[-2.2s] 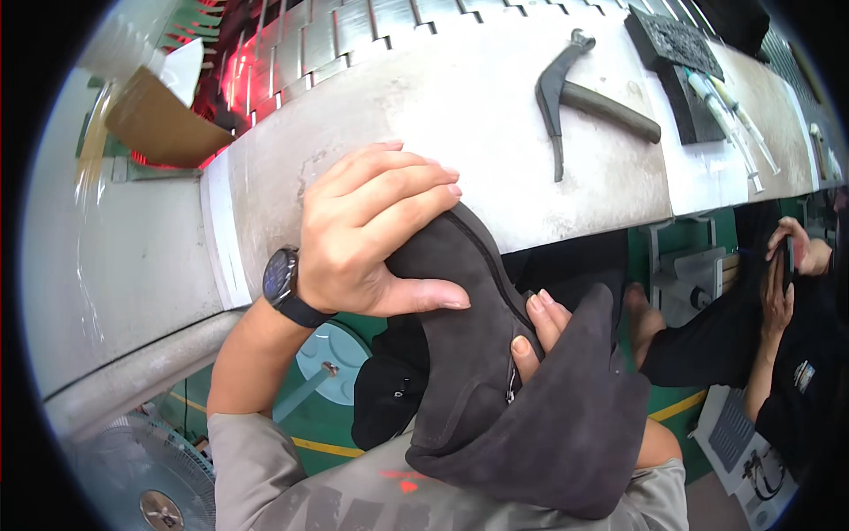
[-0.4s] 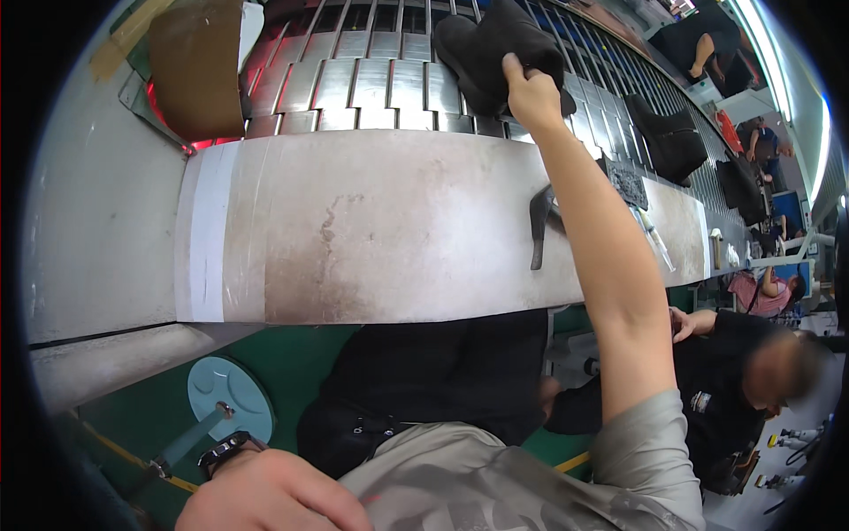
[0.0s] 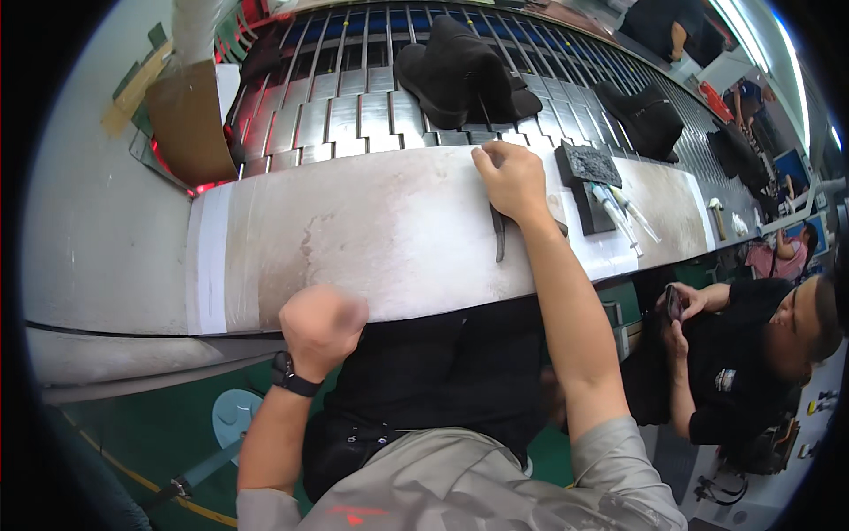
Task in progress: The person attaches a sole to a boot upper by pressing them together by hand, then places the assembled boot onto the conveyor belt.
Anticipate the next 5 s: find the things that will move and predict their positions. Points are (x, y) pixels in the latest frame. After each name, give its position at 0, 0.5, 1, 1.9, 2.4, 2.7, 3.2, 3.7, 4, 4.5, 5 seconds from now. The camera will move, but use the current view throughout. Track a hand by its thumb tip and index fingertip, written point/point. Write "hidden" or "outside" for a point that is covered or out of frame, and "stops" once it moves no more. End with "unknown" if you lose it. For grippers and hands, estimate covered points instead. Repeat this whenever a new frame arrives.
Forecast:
smartphone: (673, 304) (673, 304) (673, 304) (673, 304) (673, 304) (673, 304) (677, 320) (644, 355) (677, 325) (693, 316) (693, 316)
left hand: (360, 296)/(343, 309) (348, 289)/(333, 309) (346, 283)/(332, 301) (321, 278)/(311, 299) (325, 278)/(313, 299) (323, 280)/(310, 299) (325, 279)/(312, 297) (319, 283)/(308, 301) (325, 291)/(316, 308) (322, 289)/(312, 309) (330, 297)/(321, 314)
right hand: (478, 148)/(486, 148) (479, 150)/(485, 157) (474, 146)/(480, 156) (457, 146)/(462, 159) (462, 151)/(467, 161) (513, 299)/(521, 301) (672, 310)/(651, 299) (603, 369)/(580, 356) (669, 328)/(650, 319) (547, 337)/(531, 342) (412, 368)/(408, 370)

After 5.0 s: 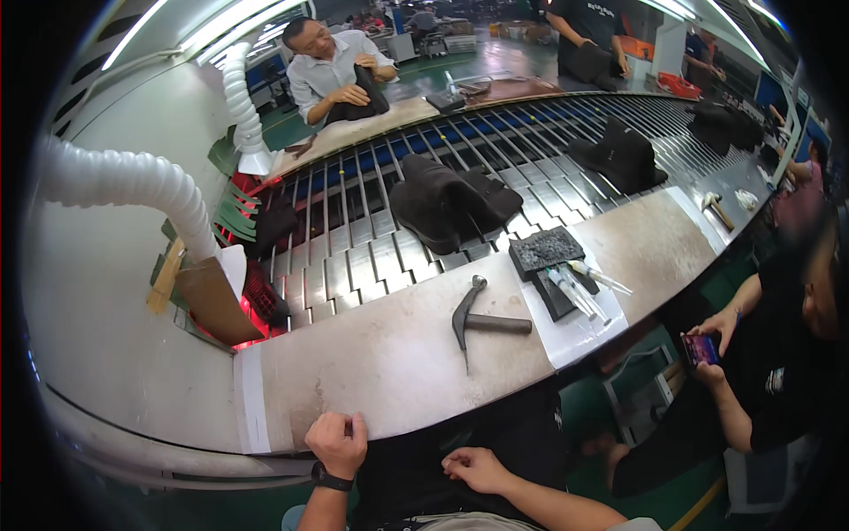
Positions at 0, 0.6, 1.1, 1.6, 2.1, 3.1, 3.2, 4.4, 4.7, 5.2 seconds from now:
black rubber sole: hidden hidden (309, 279) (376, 334) stops
dark suede boot upper with white underside: (273, 226) (273, 226) (273, 226) (273, 226) (290, 217) (327, 213) (330, 210) (407, 456) (441, 446) (493, 462)
left hand: (354, 411)/(348, 423) (305, 292)/(274, 281) (296, 311)/(290, 298) (345, 250)/(332, 237) (274, 215)/(259, 212) (281, 217)/(270, 189) (280, 212)/(262, 186) (336, 489)/(326, 437) (404, 489)/(402, 440) (469, 426)/(454, 364)
right hand: (443, 459)/(443, 461) (481, 392)/(491, 389) (467, 349)/(476, 333) (473, 349)/(482, 333) (495, 345)/(500, 334) (464, 334)/(475, 325) (471, 334)/(480, 325) (431, 432)/(422, 426) (447, 449)/(435, 435) (507, 433)/(481, 429)

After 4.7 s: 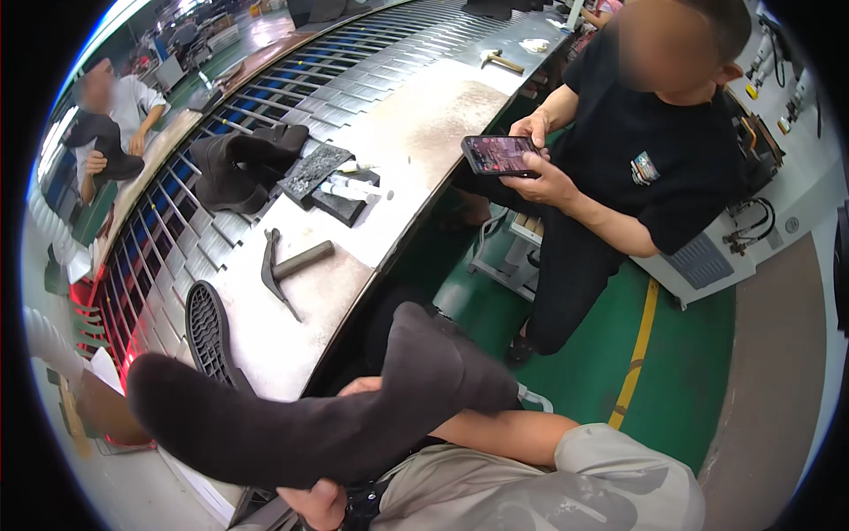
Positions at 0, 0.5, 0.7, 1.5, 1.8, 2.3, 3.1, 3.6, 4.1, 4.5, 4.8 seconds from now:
black rubber sole: (212, 339) (212, 339) (212, 339) (220, 367) (232, 390) (306, 437) (301, 441) (305, 447) (293, 439) (284, 431) (287, 442)
dark suede boot upper with white underside: (332, 418) (371, 403) (385, 402) (404, 388) (412, 382) (399, 366) (398, 369) (383, 381) (393, 377) (383, 377) (370, 381)
left hand: (326, 479)/(291, 437) (321, 384)/(273, 338) (347, 398)/(295, 349) (180, 280)/(166, 277) (164, 315)/(169, 319) (221, 415)/(244, 391) (213, 415)/(242, 381) (209, 422)/(244, 389) (223, 450)/(242, 380) (205, 435)/(230, 369) (223, 459)/(231, 386)
right hand: (348, 417)/(331, 412) (378, 367)/(359, 379) (388, 351)/(365, 368) (376, 370)/(360, 398) (378, 357)/(361, 387) (381, 348)/(363, 374) (385, 350)/(363, 384) (386, 336)/(356, 384) (384, 363)/(363, 383) (380, 355)/(359, 384) (383, 342)/(358, 386)

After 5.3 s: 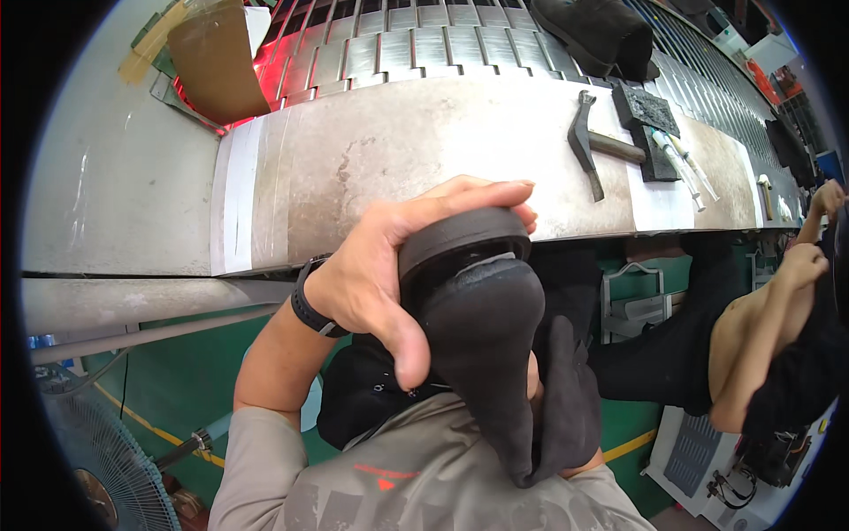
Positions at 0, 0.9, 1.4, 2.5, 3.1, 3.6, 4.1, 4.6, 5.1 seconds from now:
black rubber sole: (458, 242) (461, 258) (465, 251) (448, 264) (412, 240) (404, 241) (406, 247) (400, 236) (400, 236)
dark suede boot upper with white underside: (504, 365) (500, 356) (500, 356) (527, 385) (568, 359) (603, 349) (593, 347) (566, 339) (570, 341)
left hand: (380, 404)/(513, 178) (444, 369)/(523, 205) (450, 360)/(524, 198) (397, 384)/(487, 167) (381, 168)/(400, 138) (359, 153)/(385, 154) (343, 167)/(354, 148) (557, 298)/(521, 198) (573, 335)/(543, 211)
right hand: (510, 377)/(542, 324) (510, 368)/(531, 317) (508, 368)/(523, 317) (574, 304)/(520, 292) (598, 312)/(546, 292) (653, 313)/(620, 278) (646, 316)/(617, 284) (615, 322)/(615, 309) (619, 324)/(606, 309)

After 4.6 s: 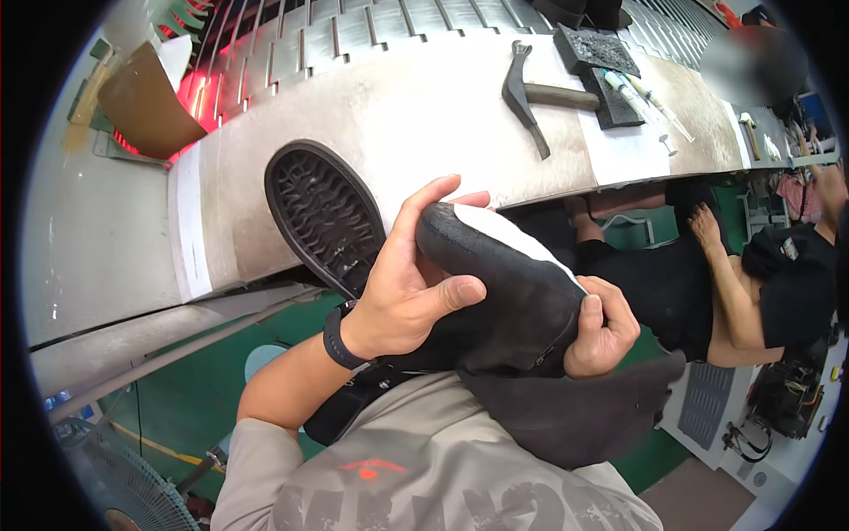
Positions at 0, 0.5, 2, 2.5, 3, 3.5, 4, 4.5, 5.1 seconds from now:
black rubber sole: (329, 222) (329, 222) (329, 222) (329, 222) (329, 222) (329, 222) (329, 222) (357, 239) (363, 255)
dark suede boot upper with white underside: (524, 319) (530, 319) (598, 299) (593, 294) (581, 298) (583, 289) (572, 293) (521, 297) (530, 312)
left hand: (486, 282)/(450, 171) (513, 322)/(473, 182) (588, 373)/(617, 308) (585, 365)/(614, 303) (573, 374)/(605, 316) (577, 366)/(607, 306) (527, 306)/(481, 199) (316, 149)/(290, 114) (242, 171)/(342, 160)
right hand: (585, 292)/(586, 276) (592, 292)/(578, 276) (611, 258)/(591, 245) (606, 253)/(587, 243) (602, 251)/(574, 241) (601, 246)/(573, 236) (617, 305)/(589, 265) (522, 276)/(485, 274) (522, 296)/(461, 306)

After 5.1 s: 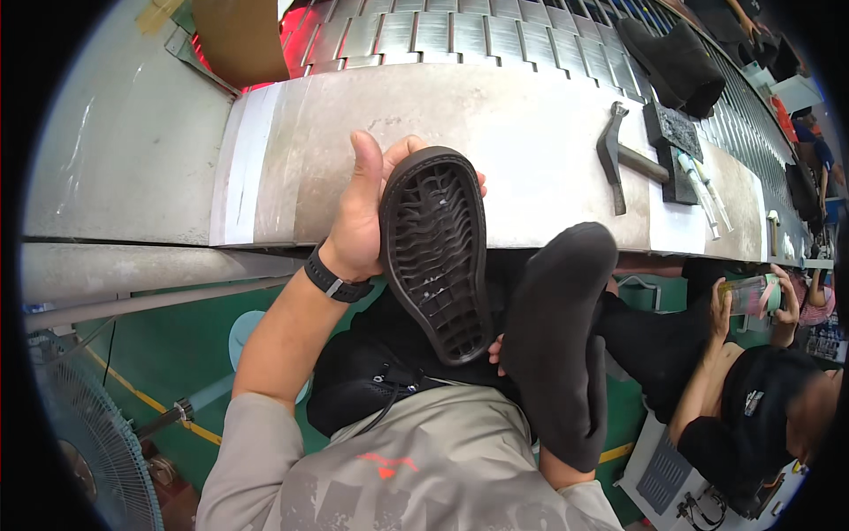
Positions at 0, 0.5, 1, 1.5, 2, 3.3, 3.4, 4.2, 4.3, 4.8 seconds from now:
black rubber sole: (436, 255) (443, 245) (468, 255) (469, 262) (472, 260) (532, 233) (537, 224) (532, 244) (525, 243) (529, 214)
dark suede boot upper with white underside: (560, 345) (514, 368) (501, 361) (500, 362) (504, 361) (525, 350) (527, 349) (540, 362) (536, 361) (547, 356)
left hand: (345, 130)/(454, 157) (367, 290)/(469, 154) (451, 398)/(524, 198) (456, 390)/(529, 207) (468, 372)/(530, 209) (509, 295)/(562, 212) (519, 290)/(573, 210) (548, 293)/(560, 209) (548, 323)/(562, 226) (550, 281)/(612, 201)
right hand: (558, 330)/(494, 326) (496, 395)/(517, 328) (488, 391)/(522, 333) (496, 388)/(521, 334) (504, 382)/(521, 333) (510, 348)/(492, 325) (515, 340)/(502, 315) (484, 349)/(469, 356) (482, 344)/(463, 356) (495, 354)/(480, 355)

